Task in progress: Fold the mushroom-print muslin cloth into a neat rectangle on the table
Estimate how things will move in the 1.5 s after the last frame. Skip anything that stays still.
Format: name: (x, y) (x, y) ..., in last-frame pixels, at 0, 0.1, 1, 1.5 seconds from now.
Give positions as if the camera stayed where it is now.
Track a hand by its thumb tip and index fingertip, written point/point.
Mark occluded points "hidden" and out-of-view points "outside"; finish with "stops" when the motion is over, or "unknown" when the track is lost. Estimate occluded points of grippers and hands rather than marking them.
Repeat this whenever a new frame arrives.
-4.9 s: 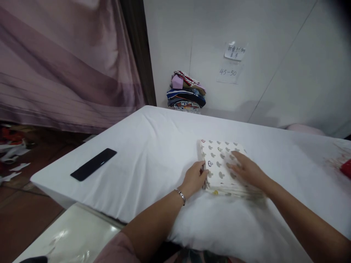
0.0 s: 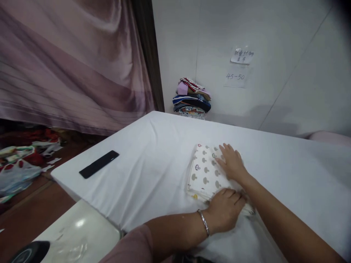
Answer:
left hand: (239, 210)/(246, 200) (240, 212)/(246, 201) (194, 177)/(191, 175) (194, 177)/(189, 182)
right hand: (220, 158)/(221, 148) (214, 163)/(215, 154) (208, 182)/(207, 170) (201, 176)/(200, 165)

